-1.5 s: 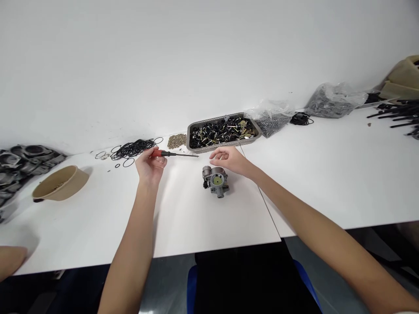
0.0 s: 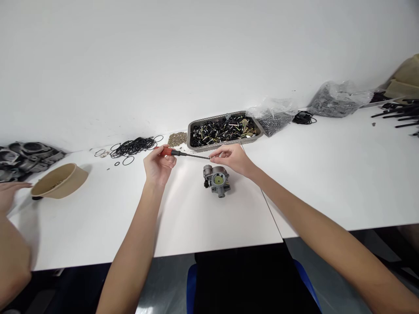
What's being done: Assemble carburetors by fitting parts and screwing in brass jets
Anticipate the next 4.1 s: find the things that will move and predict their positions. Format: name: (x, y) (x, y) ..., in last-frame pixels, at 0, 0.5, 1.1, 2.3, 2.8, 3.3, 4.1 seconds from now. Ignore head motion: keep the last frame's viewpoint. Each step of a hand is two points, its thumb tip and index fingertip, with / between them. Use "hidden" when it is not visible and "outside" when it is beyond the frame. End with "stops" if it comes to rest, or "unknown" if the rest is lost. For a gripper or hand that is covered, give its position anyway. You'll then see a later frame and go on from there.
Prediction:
red-handled screwdriver: (180, 154) (180, 152) (182, 152) (175, 149) (160, 121) (173, 147) (183, 153)
gray carburetor with brass plate: (217, 180) (217, 180) (217, 180) (217, 179) (216, 179) (216, 193) (211, 196)
left hand: (163, 148)/(167, 147) (164, 148)/(167, 147) (167, 149)/(169, 149) (156, 144)/(159, 145) (145, 99)/(152, 106) (172, 128)/(174, 137) (180, 133)/(181, 130)
right hand: (210, 160)/(210, 158) (211, 159)/(210, 157) (213, 155)/(212, 153) (225, 195)/(201, 167) (218, 194)/(202, 182) (218, 210)/(202, 197) (211, 214)/(196, 199)

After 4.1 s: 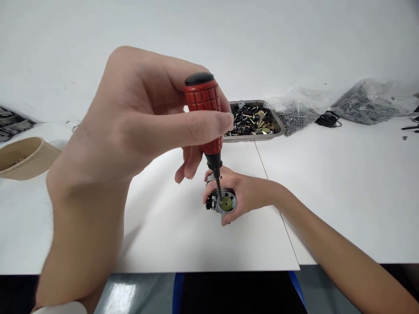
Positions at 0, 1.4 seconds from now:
left hand: (213, 112)/(216, 106) (236, 125)/(240, 128)
right hand: (224, 226)/(205, 204) (216, 220)/(201, 197)

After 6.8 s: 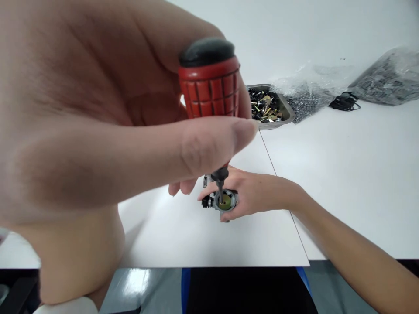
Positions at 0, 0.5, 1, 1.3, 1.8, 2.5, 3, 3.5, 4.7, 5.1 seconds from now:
red-handled screwdriver: hidden hidden hidden (227, 140) (237, 131) hidden hidden hidden hidden (245, 166)
gray carburetor with brass plate: (222, 200) (221, 200) (220, 201) (220, 201) (220, 201) (219, 201) (222, 198) (224, 195) (225, 187) (226, 189)
right hand: (224, 220)/(200, 203) (222, 217)/(200, 203) (222, 218)/(198, 203) (222, 219)/(197, 203) (221, 219)/(199, 203) (223, 224)/(202, 207) (225, 225)/(201, 205) (227, 220)/(202, 202) (227, 212)/(203, 193) (227, 211)/(203, 194)

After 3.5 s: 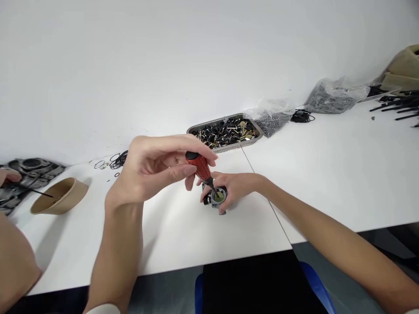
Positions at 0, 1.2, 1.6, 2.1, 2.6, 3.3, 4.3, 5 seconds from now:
red-handled screwdriver: (205, 174) (203, 163) (206, 165) (205, 164) (200, 164) (206, 166) (197, 165) (204, 166)
left hand: (200, 174)/(218, 159) (208, 155)/(215, 141) (220, 159)/(207, 144) (210, 160)/(211, 148) (207, 155)/(212, 145) (216, 162)/(200, 149) (199, 161)/(212, 152) (220, 161)/(202, 152)
right hand: (221, 214)/(202, 203) (220, 208)/(202, 197) (220, 207)/(202, 197) (221, 207)/(203, 197) (219, 208)/(202, 197) (220, 206)/(202, 197) stops

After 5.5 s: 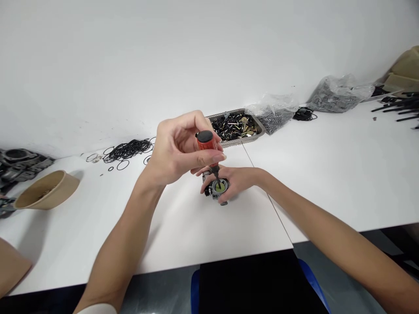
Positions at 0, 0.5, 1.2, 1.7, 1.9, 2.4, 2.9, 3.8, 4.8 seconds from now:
red-handled screwdriver: (212, 161) (213, 161) (226, 163) (220, 162) (203, 150) (201, 150) (202, 162) (202, 165) (203, 166)
gray carburetor with brass plate: (218, 187) (218, 186) (218, 187) (218, 188) (218, 187) (217, 189) (217, 189) (235, 179) (391, 137)
left hand: (228, 157)/(214, 146) (229, 158)/(217, 147) (237, 169)/(247, 159) (228, 149)/(238, 150) (198, 124)/(216, 126) (188, 141)/(188, 142) (194, 156)/(191, 157) stops
right hand: (221, 202)/(203, 193) (221, 202)/(202, 193) (220, 203)/(201, 192) (220, 201)/(202, 193) (221, 203)/(203, 194) (219, 204)/(203, 196) (218, 204)/(205, 196) (230, 191)/(220, 179) (376, 129)/(384, 121)

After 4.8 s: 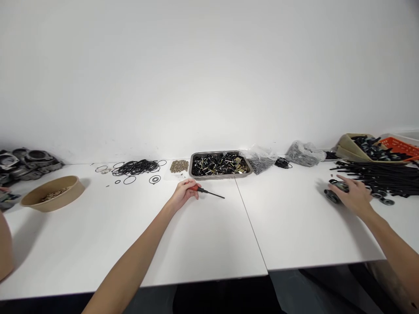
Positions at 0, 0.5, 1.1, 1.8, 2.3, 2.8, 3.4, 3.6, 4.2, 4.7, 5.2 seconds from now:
left hand: (197, 182)/(196, 185) (200, 184)/(198, 185) (201, 195)/(205, 188) (202, 195)/(199, 194) (204, 190)/(202, 192) (203, 191)/(201, 193) (203, 192)/(204, 191) (201, 192)/(202, 189) (199, 190)/(201, 188) (175, 175)/(177, 174) (133, 177)/(125, 169)
right hand: (329, 183)/(334, 179) (260, 174)/(257, 173) (232, 178)/(228, 175) (234, 177)/(230, 176) (234, 181)/(227, 182) (232, 182)/(226, 185) stops

